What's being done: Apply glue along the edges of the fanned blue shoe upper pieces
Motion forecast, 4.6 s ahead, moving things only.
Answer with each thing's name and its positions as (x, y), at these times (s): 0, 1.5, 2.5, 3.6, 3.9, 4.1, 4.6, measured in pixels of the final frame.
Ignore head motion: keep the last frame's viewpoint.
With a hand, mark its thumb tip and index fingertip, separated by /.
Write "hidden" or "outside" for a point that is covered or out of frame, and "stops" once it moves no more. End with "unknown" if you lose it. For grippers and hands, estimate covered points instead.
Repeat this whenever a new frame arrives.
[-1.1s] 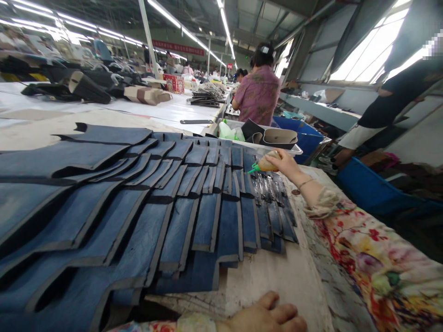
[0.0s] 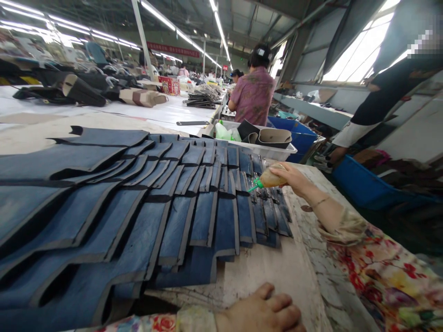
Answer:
glue squeeze bottle with green nozzle: (272, 177) (284, 206) (288, 224) (279, 195) (279, 197) (277, 188) (269, 176)
left hand: outside/(299, 329) outside outside outside outside stops
right hand: (269, 168)/(269, 167) (285, 201)/(281, 190) (290, 225)/(287, 205) (280, 196)/(283, 182) (281, 196)/(283, 183) (277, 188)/(281, 175) (268, 174)/(272, 165)

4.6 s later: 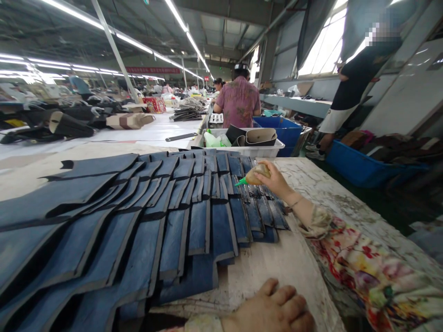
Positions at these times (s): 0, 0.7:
right hand: (255, 174)/(258, 164) (249, 164)/(253, 160)

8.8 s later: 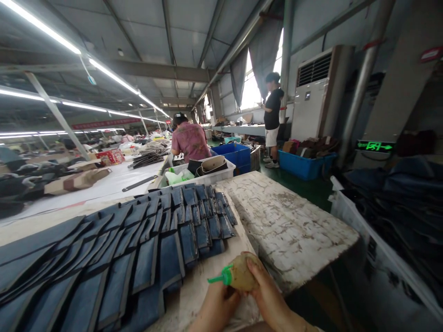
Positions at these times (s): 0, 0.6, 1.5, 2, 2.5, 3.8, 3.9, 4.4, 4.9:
glue squeeze bottle with green nozzle: (242, 272) (233, 273) (234, 276) (235, 278) (236, 278) (282, 251) (275, 247) (252, 217) (218, 204)
right hand: (250, 260)/(243, 255) (240, 279)/(237, 255) (241, 278)/(237, 257) (242, 276)/(238, 259) (244, 276)/(239, 260) (280, 255)/(281, 246) (275, 250)/(276, 241) (255, 215)/(256, 202) unknown

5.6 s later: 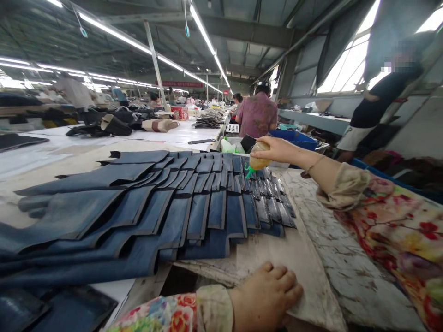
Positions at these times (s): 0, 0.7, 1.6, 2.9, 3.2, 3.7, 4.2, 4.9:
glue squeeze bottle with green nozzle: (260, 156) (252, 161) (250, 163) (256, 169) (257, 171) (265, 181) (268, 188) (269, 192)
right hand: (250, 154)/(255, 144) (247, 155)/(249, 149) (247, 157)/(248, 151) (253, 164)/(253, 160) (255, 166)/(255, 161) (266, 176)/(264, 170) (269, 185)/(267, 175) (271, 193)/(271, 181)

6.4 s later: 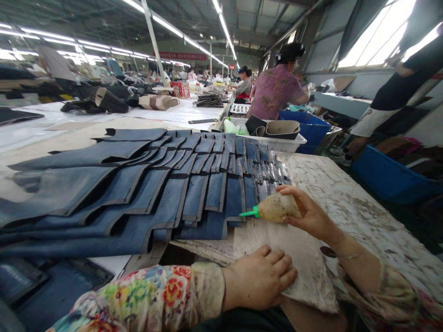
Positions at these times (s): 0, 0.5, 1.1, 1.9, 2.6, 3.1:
glue squeeze bottle with green nozzle: (278, 208) (276, 204) (272, 185) (266, 166) (255, 151) (266, 156)
right hand: (281, 217)/(281, 194) (278, 210)/(278, 188) (271, 190)/(274, 171) (264, 169)/(268, 154) (252, 150)/(256, 142) (264, 151)/(264, 145)

